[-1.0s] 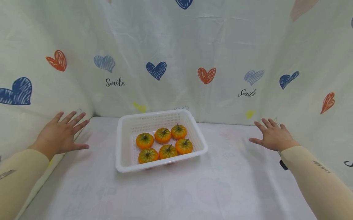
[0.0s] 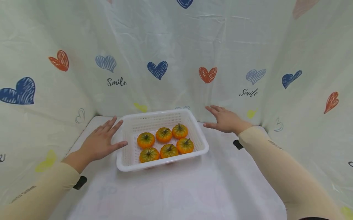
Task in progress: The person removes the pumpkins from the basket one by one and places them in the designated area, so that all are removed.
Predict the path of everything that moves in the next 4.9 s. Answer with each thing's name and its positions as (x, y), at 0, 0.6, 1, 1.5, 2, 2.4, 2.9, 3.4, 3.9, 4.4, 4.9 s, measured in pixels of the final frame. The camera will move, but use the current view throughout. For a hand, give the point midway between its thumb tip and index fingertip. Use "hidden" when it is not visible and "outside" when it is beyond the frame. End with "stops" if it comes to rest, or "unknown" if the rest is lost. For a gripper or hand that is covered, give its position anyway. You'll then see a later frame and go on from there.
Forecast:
small orange pumpkin: (164, 135) (164, 135) (164, 135) (164, 135) (162, 137) (160, 138) (160, 138) (159, 138) (170, 124) (203, 112) (213, 131)
right hand: (204, 117) (171, 121) (162, 127) (161, 134) (159, 137) (157, 138) (156, 138) (156, 137) (167, 123) (203, 111) (212, 129)

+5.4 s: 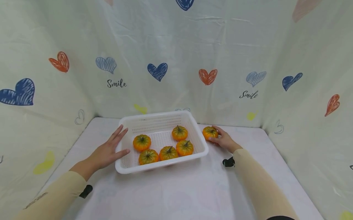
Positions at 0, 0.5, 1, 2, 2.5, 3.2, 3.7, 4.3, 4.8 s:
small orange pumpkin: (179, 133) (179, 133) (179, 133) (179, 133) (179, 133) (179, 133) (173, 135) stops
right hand: (209, 133) (210, 133) (211, 133) (218, 131) (189, 112) (172, 128) (170, 133) (168, 135) (167, 135)

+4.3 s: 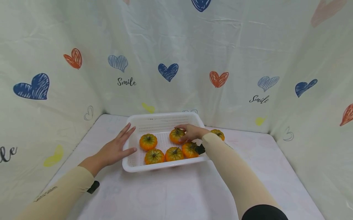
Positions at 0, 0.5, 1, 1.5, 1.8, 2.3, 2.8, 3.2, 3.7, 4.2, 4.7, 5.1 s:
small orange pumpkin: (178, 136) (177, 136) (177, 136) (177, 136) (177, 136) (180, 129) (199, 120) (219, 120) (231, 127) (234, 135) (232, 137) (232, 137)
right hand: (175, 135) (174, 135) (174, 136) (174, 135) (174, 135) (177, 129) (199, 119) (219, 119) (232, 127) (234, 134) (232, 137) (232, 137)

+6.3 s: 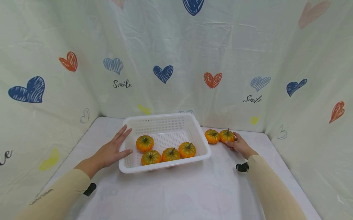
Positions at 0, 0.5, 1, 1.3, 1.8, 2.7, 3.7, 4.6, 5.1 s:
right hand: (230, 138) (234, 140) (240, 129) (232, 117) (207, 110) (160, 122) (144, 138) (140, 143) (139, 143)

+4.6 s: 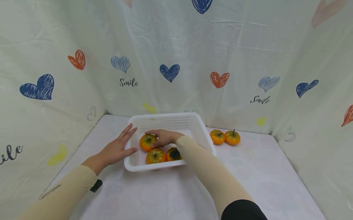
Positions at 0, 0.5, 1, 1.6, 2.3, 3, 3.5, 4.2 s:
small orange pumpkin: (148, 142) (148, 143) (152, 140) (163, 131) (192, 122) (214, 120) (225, 123) (245, 131)
right hand: (145, 142) (145, 142) (148, 139) (159, 130) (190, 120) (214, 120) (225, 122) (247, 130)

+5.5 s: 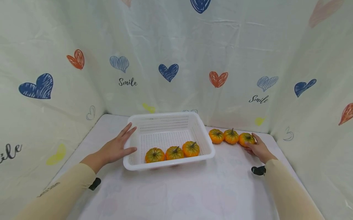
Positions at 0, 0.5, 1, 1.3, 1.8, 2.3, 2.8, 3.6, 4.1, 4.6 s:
right hand: (249, 139) (250, 138) (249, 138) (249, 138) (253, 141) (255, 137) (230, 119) (174, 117) (154, 137) (152, 149)

